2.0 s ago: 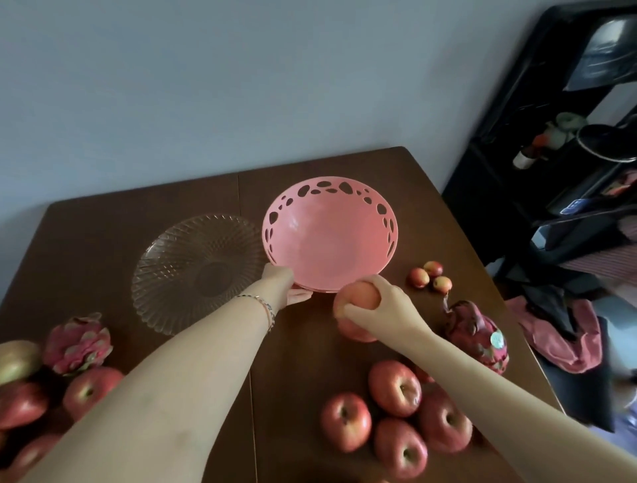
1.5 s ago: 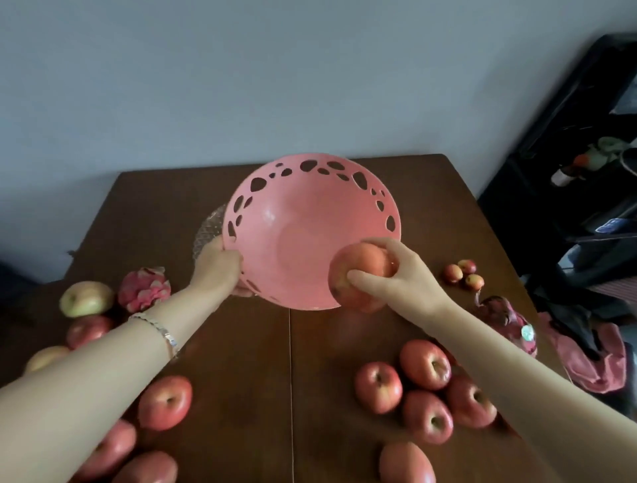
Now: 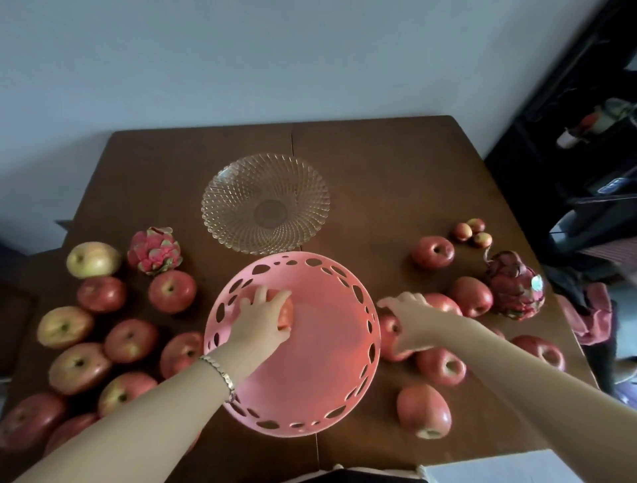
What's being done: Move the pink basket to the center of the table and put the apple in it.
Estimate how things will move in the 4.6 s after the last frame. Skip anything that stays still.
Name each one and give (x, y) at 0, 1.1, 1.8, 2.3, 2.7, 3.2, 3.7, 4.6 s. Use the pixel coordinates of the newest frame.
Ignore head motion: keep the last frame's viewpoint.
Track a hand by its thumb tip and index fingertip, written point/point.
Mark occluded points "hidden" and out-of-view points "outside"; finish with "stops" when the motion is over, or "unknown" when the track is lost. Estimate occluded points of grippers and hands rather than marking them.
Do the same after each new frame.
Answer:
pink perforated basket: (293, 344) (293, 344) (293, 344) (293, 344) (293, 344) (293, 344) (293, 344) (312, 350)
red apple: (395, 338) (317, 318) (321, 318) (321, 331) stops
red apple: (441, 309) (441, 309) (411, 283) (295, 361) (275, 369) (274, 371) (274, 374) (305, 399)
red apple: (424, 410) (424, 410) (424, 410) (424, 410) (419, 414) (373, 340) (317, 364) (361, 384)
red apple: (442, 364) (442, 364) (442, 364) (442, 364) (442, 364) (442, 364) (442, 364) (431, 344)
left hand: (287, 325)/(289, 288) (313, 335)/(312, 288) (337, 328)/(335, 268) (307, 384)/(298, 319) (287, 386)/(276, 329) (281, 388)/(273, 332) (291, 388)/(271, 335) (228, 343)/(239, 317)
right hand: (395, 349)/(378, 302) (313, 322)/(309, 273) (390, 299)/(405, 259) (366, 356)/(351, 330) (423, 433)/(393, 377) (355, 349)/(357, 308) (308, 358)/(326, 341) (419, 368)/(410, 312)

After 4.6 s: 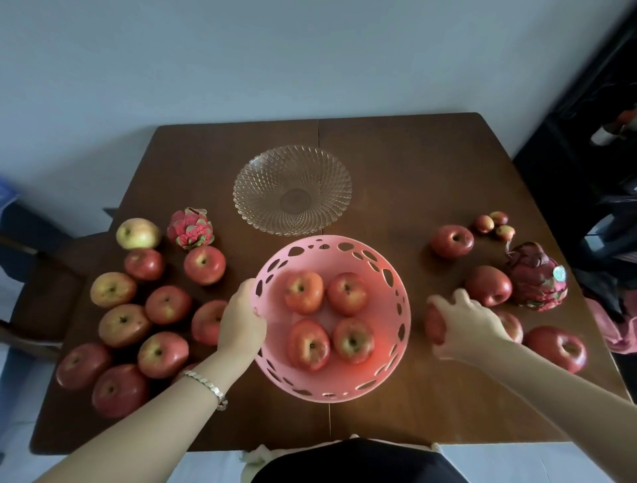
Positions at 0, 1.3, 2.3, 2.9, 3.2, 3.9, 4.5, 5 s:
pink perforated basket: (329, 319) (348, 327) stops
red apple: (445, 325) (300, 325) (295, 321) (301, 324) stops
red apple: (504, 328) hidden (306, 362) (329, 364) (321, 364) (313, 277) stops
red apple: (488, 286) (488, 286) (488, 286) (488, 286) (488, 286) (484, 285) (366, 267) (347, 269)
left hand: (253, 309)/(264, 287) (308, 340)/(306, 290) (291, 324)/(297, 296) (331, 351)/(334, 338) (345, 387)/(328, 337) (321, 300)/(320, 258) (327, 298)/(327, 254) (336, 283)/(340, 245)
right hand: (432, 346)/(426, 294) (471, 334)/(473, 299) (283, 394)/(302, 324) (314, 396)/(324, 345) (440, 299)/(443, 277) (479, 292)/(476, 269) (358, 239)/(360, 254) (351, 253)/(352, 271)

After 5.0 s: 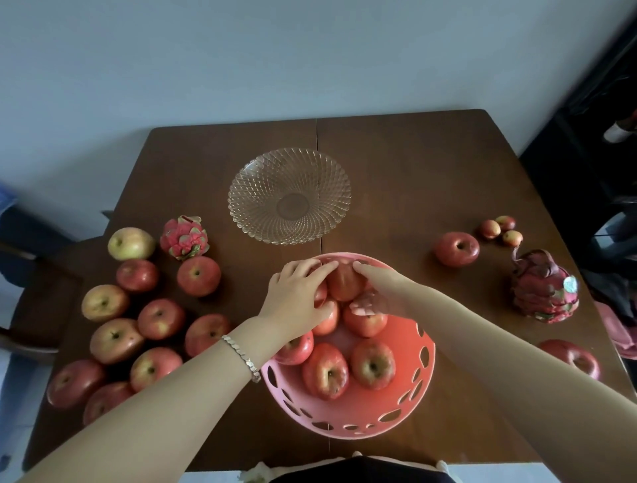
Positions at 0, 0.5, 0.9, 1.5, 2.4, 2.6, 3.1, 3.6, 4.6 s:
red apple: (310, 293) (300, 291) (293, 289) (297, 290) (302, 291) stops
red apple: (457, 249) (457, 249) (457, 244) (424, 260) (408, 329) (408, 332) (410, 342) stops
red apple: (569, 361) (569, 361) (569, 361) (569, 361) (569, 361) (567, 369) (508, 317) (454, 286) (388, 298)
left hand: (333, 298)/(337, 257) (339, 296)/(341, 251) (355, 293)/(355, 246) (354, 294)/(357, 254) (423, 355)/(410, 309) (421, 358)/(410, 308) (421, 372)/(414, 315) (420, 370)/(412, 316) (421, 369)/(414, 309)
right hand: (350, 265)/(351, 283) (348, 275)/(351, 274) (441, 244)/(455, 213) (406, 282)/(415, 236) (522, 330)/(522, 298) (543, 377)/(539, 345) (531, 315)/(467, 291) (437, 278)/(442, 263) (385, 308)/(362, 279)

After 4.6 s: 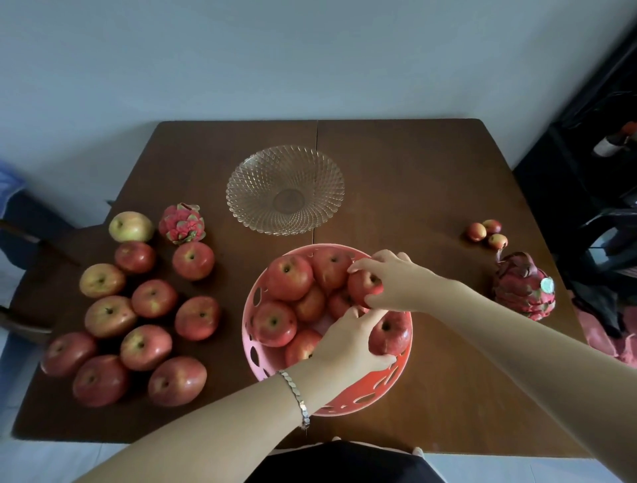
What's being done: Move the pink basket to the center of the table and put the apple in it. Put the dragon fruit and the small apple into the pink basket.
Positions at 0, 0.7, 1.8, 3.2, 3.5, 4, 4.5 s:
red apple: (177, 381) (177, 381) (176, 378) (236, 331) (245, 340) (289, 365) (305, 381)
red apple: (198, 318) (198, 318) (198, 318) (290, 369) (295, 373) (342, 380) (349, 368)
left hand: (396, 354)/(394, 297) (397, 354)/(373, 311) (205, 389)/(202, 334) (253, 362)/(250, 300) (264, 367)/(255, 305) (297, 394)/(299, 329) (310, 416)/(322, 349)
right hand: (365, 295)/(346, 267) (367, 292)/(368, 262) (216, 311)/(209, 293) (276, 408)/(287, 334) (286, 375)/(291, 339) (335, 402)/(325, 351) (335, 379)/(338, 347)

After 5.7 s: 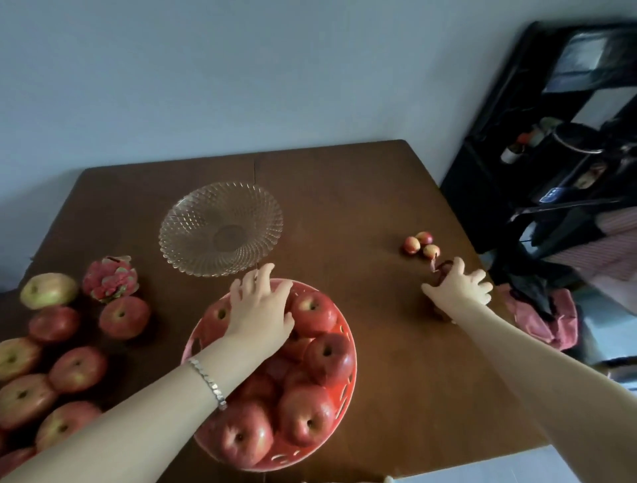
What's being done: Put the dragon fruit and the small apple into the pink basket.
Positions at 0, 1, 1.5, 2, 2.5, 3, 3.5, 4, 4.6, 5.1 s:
dragon fruit with sticker: (455, 288) (246, 339) (266, 355) stops
small red-yellow apple: (411, 245) (411, 245) (411, 245) (411, 245) (417, 241) (413, 251) (369, 248) (268, 311) (284, 313) (343, 173)
small red-yellow apple: (424, 238) (424, 238) (424, 238) (430, 244) (437, 249) (444, 255) (429, 269) (313, 299) (296, 340) (296, 340)
small red-yellow apple: (431, 251) (431, 251) (431, 251) (427, 251) (434, 266) (442, 280) (427, 291) hidden hidden hidden
left hand: (291, 309)/(290, 281) (225, 326)/(236, 297) (255, 314)/(253, 298) (360, 249)/(361, 245) (418, 241)/(420, 225) (412, 250)/(414, 242) (385, 241)/(382, 250) (275, 320)/(277, 298) (259, 331)/(272, 300) (259, 334)/(271, 318)
right hand: (423, 288)/(455, 265) (235, 373)/(234, 304) (256, 355)/(257, 306) (421, 256)/(418, 232) (418, 252)/(414, 234) (435, 264)/(432, 253) (416, 263)/(419, 272) (295, 307)/(313, 295) (313, 319)/(319, 315) (285, 385)/(286, 362)

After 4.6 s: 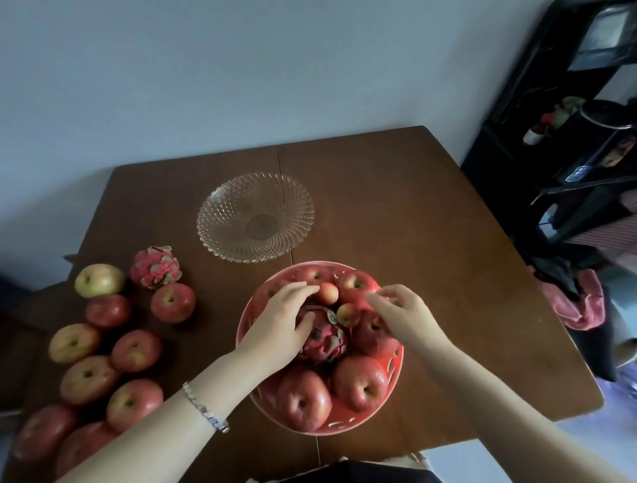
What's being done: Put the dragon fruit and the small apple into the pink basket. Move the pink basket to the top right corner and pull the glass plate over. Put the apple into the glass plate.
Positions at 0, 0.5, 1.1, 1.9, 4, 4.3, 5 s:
pink perforated basket: (320, 349) (320, 349) (322, 349) (383, 223) (382, 188) stops
clear glass plate: (256, 217) (256, 217) (256, 217) (256, 217) hidden (298, 336) (287, 324)
small red-yellow apple: (326, 294) (377, 158) stops
left hand: (311, 308)/(320, 279) (311, 311)/(320, 297) (255, 314)/(268, 320) (334, 187)/(331, 196) unknown
right hand: (363, 294)/(367, 291) (341, 356)/(338, 336) (366, 289)/(366, 300) (413, 164)/(416, 176) (339, 316)/(330, 315) (290, 319)/(284, 315) (147, 313)/(186, 288)

